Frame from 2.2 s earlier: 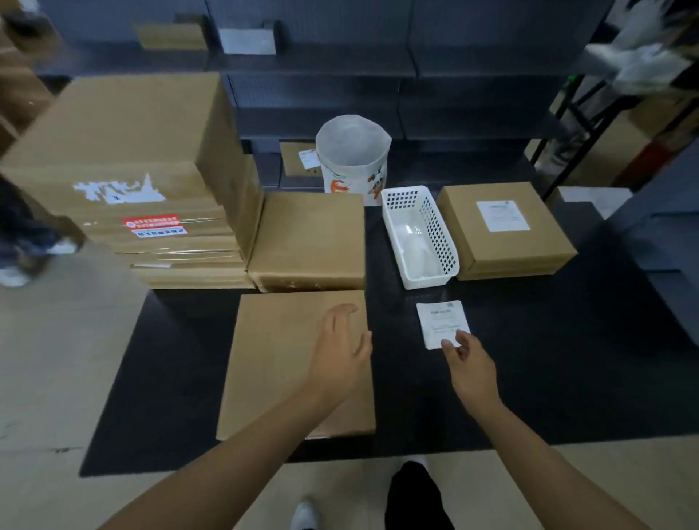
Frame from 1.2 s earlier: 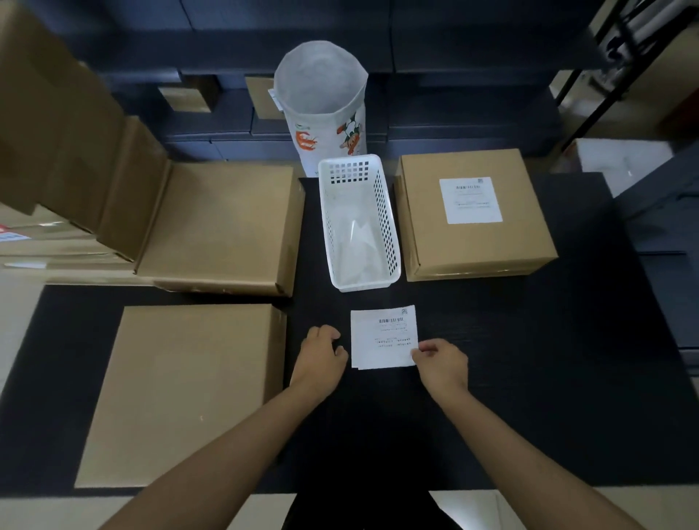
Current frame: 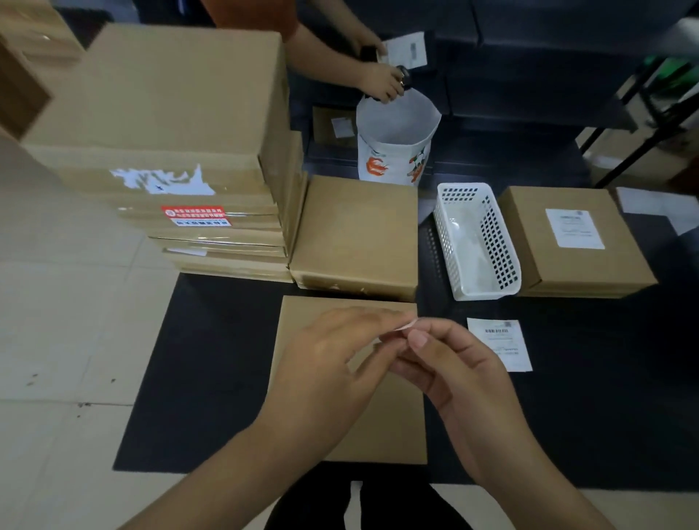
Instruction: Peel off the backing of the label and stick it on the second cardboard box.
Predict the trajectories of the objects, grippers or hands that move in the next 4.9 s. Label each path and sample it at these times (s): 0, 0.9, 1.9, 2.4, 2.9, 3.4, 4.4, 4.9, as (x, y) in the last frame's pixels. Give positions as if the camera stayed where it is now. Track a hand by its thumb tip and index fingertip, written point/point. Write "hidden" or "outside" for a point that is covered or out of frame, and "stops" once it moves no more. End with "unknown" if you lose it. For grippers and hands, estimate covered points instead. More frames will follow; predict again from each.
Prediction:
white shipping label: (398, 329) (422, 331) (457, 352) (451, 350) (452, 356) (447, 378) (443, 386) (439, 389)
left hand: (406, 341)/(414, 306) (412, 346)/(429, 332) (445, 377)/(460, 349) (466, 377)/(476, 349) (461, 384)/(453, 377) (453, 393)/(463, 384) (456, 396)/(466, 393) (441, 386)/(449, 385)
right hand: (417, 341)/(397, 335) (419, 349)/(404, 354) (439, 378)/(439, 375) (450, 371)/(449, 374) (450, 385)/(445, 387) (457, 386)/(452, 390) (463, 397)/(455, 404) (453, 394)/(446, 402)

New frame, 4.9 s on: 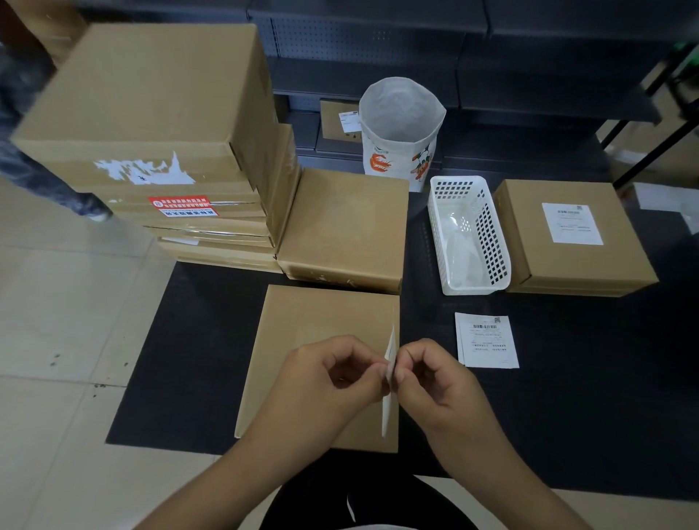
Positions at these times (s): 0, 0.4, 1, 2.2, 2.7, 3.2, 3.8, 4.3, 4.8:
white shipping label: (389, 375) (383, 365) (373, 334) (371, 333) (382, 316) (380, 257) (344, 255) (347, 264) (354, 270)
translucent label backing sheet: hidden hidden hidden hidden hidden (423, 271) (467, 253) stops
left hand: (387, 370)/(394, 370) (378, 369)/(386, 368) (366, 367)/(379, 364) (377, 366)/(380, 372) (384, 333)/(378, 332) (354, 273)/(350, 275) (331, 273)/(328, 274) (334, 288)/(330, 287) (338, 295)/(335, 296)
right hand: (393, 378)/(388, 386) (384, 370)/(383, 379) (369, 369)/(363, 373) (381, 369)/(376, 378) (385, 341)/(396, 348) (448, 273)/(446, 263) (494, 258)/(490, 275) (490, 253)/(491, 268) (483, 245)/(480, 263)

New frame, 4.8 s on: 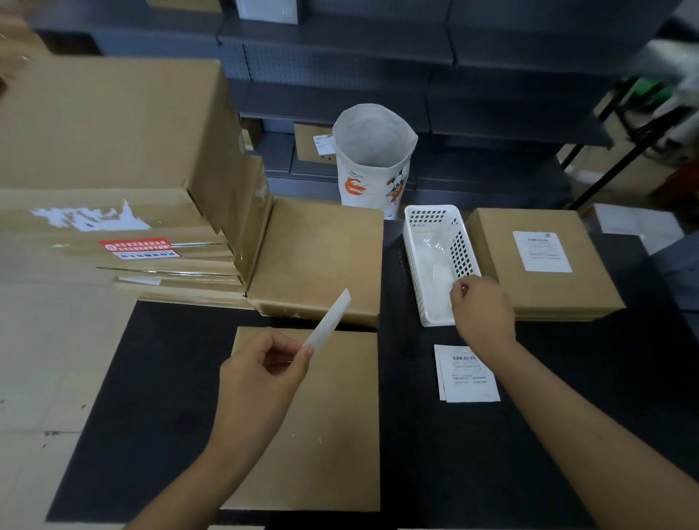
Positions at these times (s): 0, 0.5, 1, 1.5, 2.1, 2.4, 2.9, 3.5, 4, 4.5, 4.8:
white shipping label: (328, 322) (318, 347) (269, 378) (292, 397) (305, 398) stops
left hand: (311, 350)/(307, 352) (302, 389)/(300, 396) (212, 397)/(195, 372) (246, 387)/(244, 403) (271, 385)/(260, 400) (271, 386)/(258, 403) (284, 421)/(286, 388) (265, 415)/(267, 377) (281, 406)/(286, 369) (258, 412)/(259, 371) (282, 440)/(284, 393)
right hand: (461, 281)/(459, 299) (324, 333)/(331, 348) (293, 385)/(289, 389) (313, 395)/(310, 408) (329, 395)/(329, 414) (327, 395)/(328, 413) (294, 414)/(309, 378) (319, 417)/(334, 379) (307, 410)/(316, 373) (303, 417)/(317, 375) (291, 431)/(300, 392)

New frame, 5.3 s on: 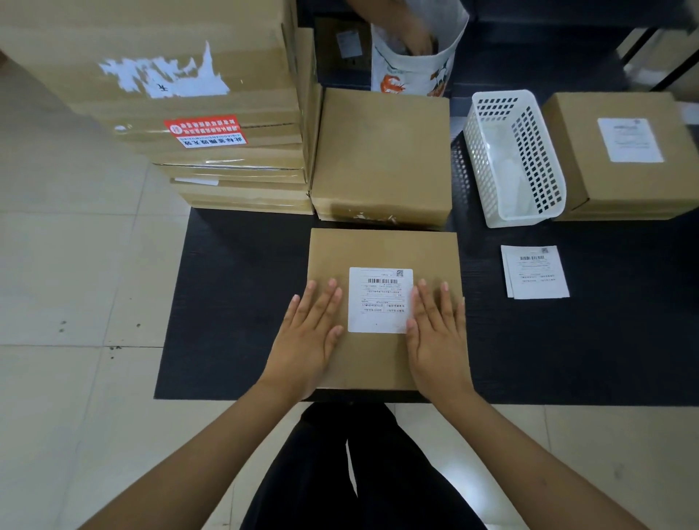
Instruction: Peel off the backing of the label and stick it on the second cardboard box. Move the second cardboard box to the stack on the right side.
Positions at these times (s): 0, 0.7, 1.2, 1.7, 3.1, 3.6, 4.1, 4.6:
brown cardboard box with red side sticker: (386, 307) (386, 307) (386, 307) (386, 307) (412, 253) (581, 266) outside outside
left hand: (337, 322)/(334, 287) (371, 356)/(367, 317) (355, 357)/(348, 317) (313, 342)/(280, 308) (336, 279)/(314, 256) (544, 284)/(506, 258) outside/(686, 236) (696, 109)/(661, 103)
right hand: (413, 317)/(421, 287) (380, 356)/(378, 323) (412, 355)/(414, 320) (441, 346)/(464, 310) (492, 295)/(506, 283) outside outside outside

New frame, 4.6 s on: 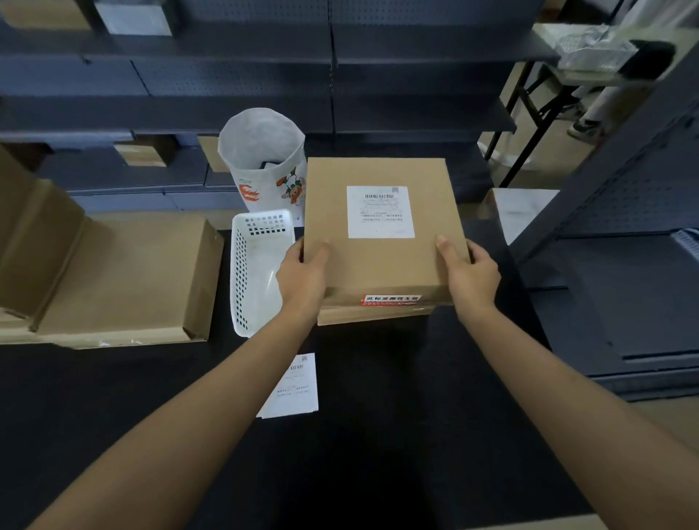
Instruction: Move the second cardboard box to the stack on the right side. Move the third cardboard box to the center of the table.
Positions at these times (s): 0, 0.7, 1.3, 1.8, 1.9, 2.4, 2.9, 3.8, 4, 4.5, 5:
plain brown cardboard box: (129, 279) (129, 279) (129, 279) (129, 279) (129, 279) (129, 279) (138, 284) (126, 349) (118, 392) (117, 429) (111, 429)
left hand: (322, 242)/(315, 233) (332, 237)/(323, 234) (298, 246)/(283, 239) (107, 280)/(108, 271) (62, 287)/(66, 279) (18, 322)/(15, 326) (51, 323)/(48, 326) (38, 386)/(37, 370) (25, 438)/(24, 419) (23, 485)/(20, 462) (26, 450)/(6, 417)
right hand: (444, 235)/(453, 236) (431, 230)/(442, 232) (416, 232)/(441, 216) (240, 266)/(260, 244) (199, 278)/(224, 256) (146, 305)/(184, 285) (175, 306)/(206, 302) (161, 378)/(198, 361) (155, 428)/(194, 406) (154, 468)/(193, 444) (198, 446)/(233, 430)

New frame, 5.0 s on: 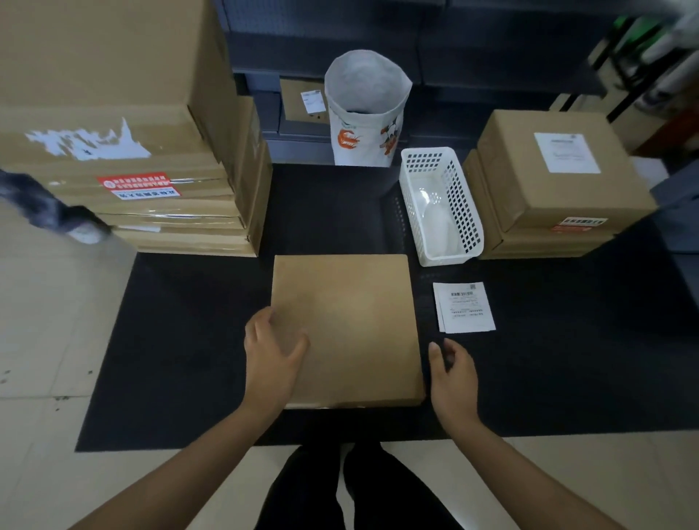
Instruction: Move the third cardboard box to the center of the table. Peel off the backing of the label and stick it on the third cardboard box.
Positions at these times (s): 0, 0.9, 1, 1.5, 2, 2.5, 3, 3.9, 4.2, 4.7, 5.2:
white shipping label: (464, 307) (468, 310) (475, 308) (417, 250) (268, 275) (246, 284) (267, 295) (303, 298) (307, 301) (283, 306) (296, 293)
left hand: (305, 332)/(276, 305) (459, 301)/(455, 285) (463, 297)/(463, 283) (450, 254)/(442, 236) (265, 276)/(275, 250) (233, 288)/(248, 260) (249, 298)/(267, 272) (277, 323)/(282, 310) (279, 325)/(284, 319) (267, 311)/(272, 313) (244, 291)/(248, 292)
right hand: (433, 344)/(446, 336) (493, 324)/(499, 326) (500, 317)/(503, 320) (444, 245)/(437, 243) (284, 277)/(274, 273) (263, 286)/(248, 285) (280, 293)/(262, 295) (285, 319)/(272, 317) (287, 328)/(276, 327) (311, 298)/(297, 309) (332, 290)/(332, 293)

